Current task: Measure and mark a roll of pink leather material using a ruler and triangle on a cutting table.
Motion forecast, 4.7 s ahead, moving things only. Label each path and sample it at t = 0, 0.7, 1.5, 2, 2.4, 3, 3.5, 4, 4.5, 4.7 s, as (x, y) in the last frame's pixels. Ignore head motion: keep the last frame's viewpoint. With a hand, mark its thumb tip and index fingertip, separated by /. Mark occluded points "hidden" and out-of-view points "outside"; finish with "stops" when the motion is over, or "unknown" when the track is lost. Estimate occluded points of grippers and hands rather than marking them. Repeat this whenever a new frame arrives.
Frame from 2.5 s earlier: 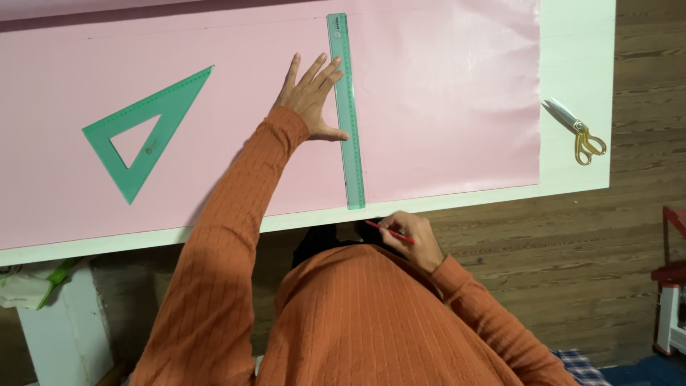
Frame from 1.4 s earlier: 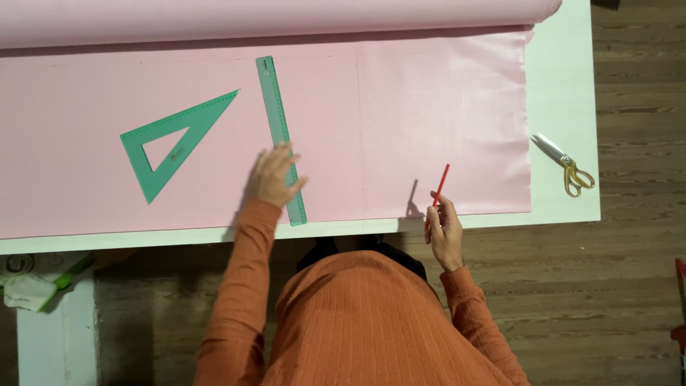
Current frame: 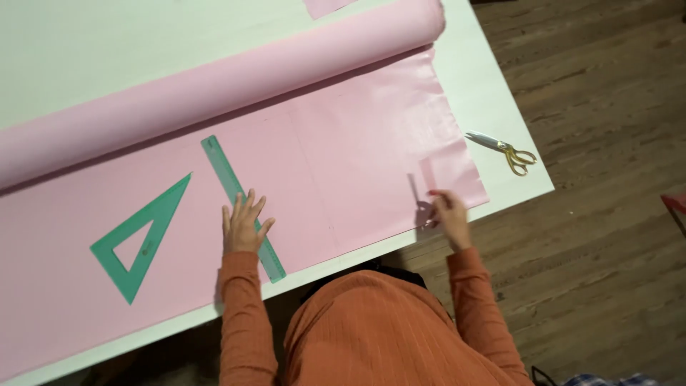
green straight ruler: (243, 209) (255, 208) (281, 187) (259, 178) (205, 183) (206, 170) (209, 170) (213, 173) stops
green triangle set square: (139, 240) (139, 240) (142, 231) (122, 254) (192, 198) (391, 115) (377, 106) stops
red pencil: (430, 184) (380, 187) (337, 170) (317, 139) (307, 145) (436, 170) (340, 177) (367, 134) (364, 142) (357, 143)
left hand: (271, 221)/(259, 197) (300, 248)/(279, 234) (156, 253)/(138, 240) (151, 275)/(134, 266) (217, 217)/(204, 207) (303, 178)/(302, 155) (231, 196)/(217, 175) (223, 193)/(207, 171) stops
right hand: (436, 198)/(431, 194) (378, 204)/(391, 204) (337, 196)/(342, 189) (317, 169)/(318, 159) (293, 160)/(299, 162) (425, 158)/(417, 157) (339, 176)/(332, 177) (379, 129)/(362, 119) (374, 132)/(357, 120) (366, 134)/(350, 123)

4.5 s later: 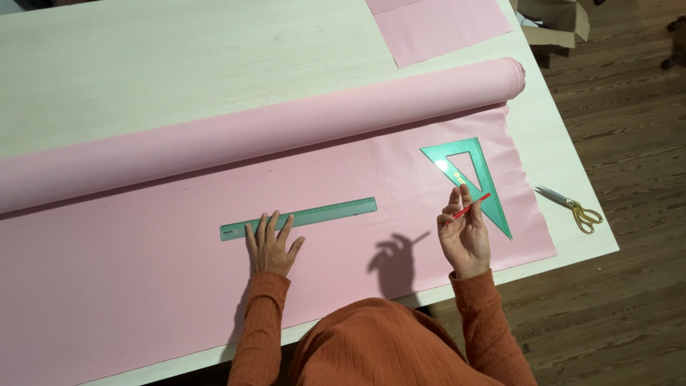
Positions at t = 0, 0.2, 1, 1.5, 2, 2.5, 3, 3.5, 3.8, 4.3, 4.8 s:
green straight ruler: (298, 219) (298, 219) (311, 203) (317, 196) (318, 197) (317, 196) (319, 195) (321, 196) (332, 198) (350, 196) (345, 197)
red pencil: (468, 208) (459, 207) (381, 205) (386, 202) (388, 204) (387, 202) (387, 202) (389, 200) (411, 186) (293, 175) (292, 195)
left hand: (304, 239)/(291, 218) (303, 239)/(290, 218) (306, 236)/(294, 213) (299, 239)/(283, 214) (300, 238)/(283, 212) (299, 240)/(282, 213) (299, 240)/(281, 214) (304, 240)/(285, 214) (316, 241)/(296, 214) (329, 255)/(315, 226) (323, 256)/(311, 228)
right hand: (480, 200)/(464, 187) (469, 200)/(454, 188) (387, 210)/(385, 189) (390, 207)/(392, 182) (391, 206)/(392, 182) (390, 206)/(391, 182) (392, 205)/(393, 180) (392, 201)/(392, 180) (404, 178)/(398, 176) (283, 180)/(286, 192) (272, 206)/(279, 201)

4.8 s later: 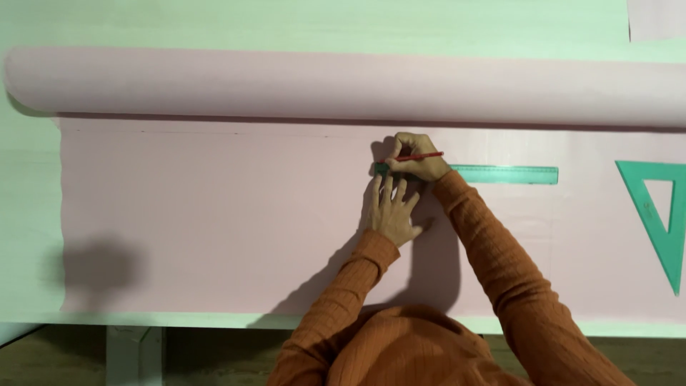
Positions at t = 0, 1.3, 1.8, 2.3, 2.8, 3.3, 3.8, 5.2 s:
green straight ruler: (467, 174) (468, 175) (463, 164) (455, 164) (450, 177) (451, 180) (451, 185) (453, 186)
red pencil: (416, 157) (435, 158) (476, 208) (466, 206) (469, 197) (467, 211) stops
left hand: (421, 229)/(414, 194) (425, 229)/(416, 195) (430, 212)/(421, 171) (421, 210)/(411, 169) (402, 219)/(397, 181) (401, 220)/(388, 182) (394, 229)/(385, 189) (398, 230)/(386, 188)
right hand: (388, 162)/(399, 159) (408, 152)/(413, 151) (470, 191)/(476, 173) (470, 188)/(467, 167) (447, 190)/(460, 171) (451, 190)/(461, 171) (448, 192)/(456, 173) (452, 196)/(460, 175)

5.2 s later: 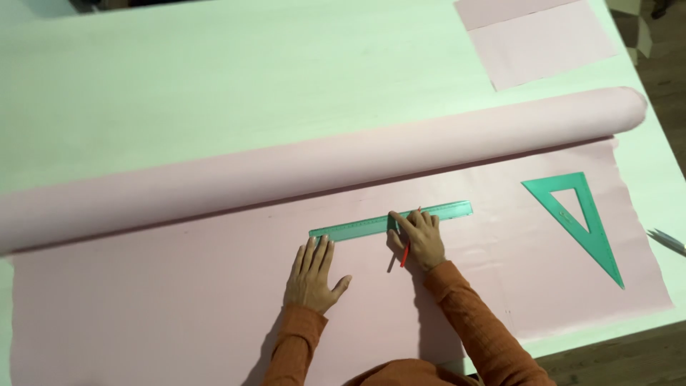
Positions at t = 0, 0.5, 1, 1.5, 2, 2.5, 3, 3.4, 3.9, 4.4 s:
green straight ruler: (390, 223) (393, 219) (393, 221) (394, 223) (392, 221) (388, 221) (389, 223) (388, 225) (399, 235) (399, 270)
red pencil: (409, 242) (411, 237) (424, 243) (404, 203) (341, 221) (342, 223) (344, 223) (343, 224) (373, 224) (432, 311)
left hand: (351, 275)/(331, 238) (351, 272)/(333, 236) (351, 272)/(332, 235) (352, 279)/(332, 242) (351, 277)/(331, 244) (351, 277)/(330, 243) (350, 280)/(331, 246) (350, 282)/(331, 247) (355, 290)/(334, 258) (362, 338)/(334, 302)
right hand: (392, 233)/(394, 212) (394, 229)/(395, 210) (398, 229)/(401, 214) (384, 191)/(386, 189) (320, 232)/(328, 224) (320, 234)/(331, 225) (319, 234)/(331, 226) (318, 233)/(330, 227) (354, 220)/(347, 219) (432, 292)/(420, 266)

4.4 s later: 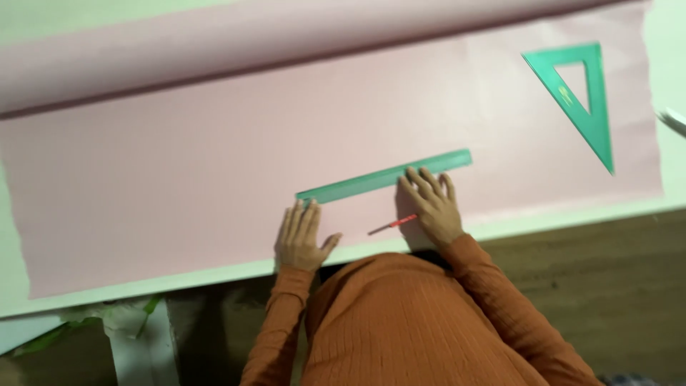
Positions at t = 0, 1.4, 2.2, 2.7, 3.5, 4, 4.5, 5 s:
green straight ruler: (384, 178) (390, 201) (389, 202) (422, 201) stops
red pencil: (412, 218) (480, 235) (478, 229) (405, 202) (371, 195) (371, 195) (406, 165) (410, 163)
left hand: (342, 237)/(318, 203) (335, 237)/(324, 216) (336, 238)/(323, 217) (368, 243)/(350, 218) (372, 245)/(362, 215) stops
right hand: (415, 202)/(405, 175) (476, 212)/(477, 198) (477, 210)/(475, 195) (382, 204)/(386, 200) (346, 200)/(357, 196) (345, 200)/(357, 196) (379, 162)/(389, 163) (384, 158)/(396, 158)

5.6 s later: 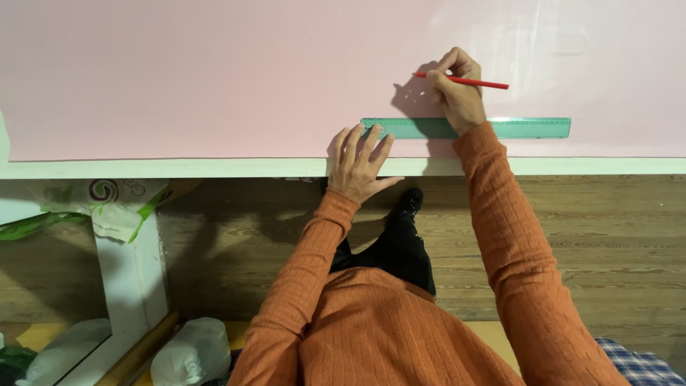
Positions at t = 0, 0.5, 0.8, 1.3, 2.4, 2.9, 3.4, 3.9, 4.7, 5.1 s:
green straight ruler: (465, 128) (471, 127) (471, 125) (472, 129) (343, 98) (341, 70) (345, 70) (352, 63) (344, 61) (346, 54)
red pencil: (462, 80) (410, 109) (409, 108) (410, 108) (444, 180) (452, 168) (479, 157) outside (520, 96) (476, 120)
left hand: (402, 181)/(389, 137) (400, 176)/(388, 141) (400, 176)/(388, 140) (398, 178)/(389, 140) (335, 79)/(310, 2) (338, 80)/outside (341, 73)/outside (347, 66)/outside (339, 74)/(341, 1) (341, 75)/outside
right hand: (428, 72)/(442, 74) (377, 115)/(394, 110) (376, 113)/(393, 110) (376, 112)/(393, 108) (443, 165)/(439, 152) (461, 151)/(464, 134) (504, 140)/(500, 123) outside (542, 77)/(546, 66) (481, 116)/(499, 93)

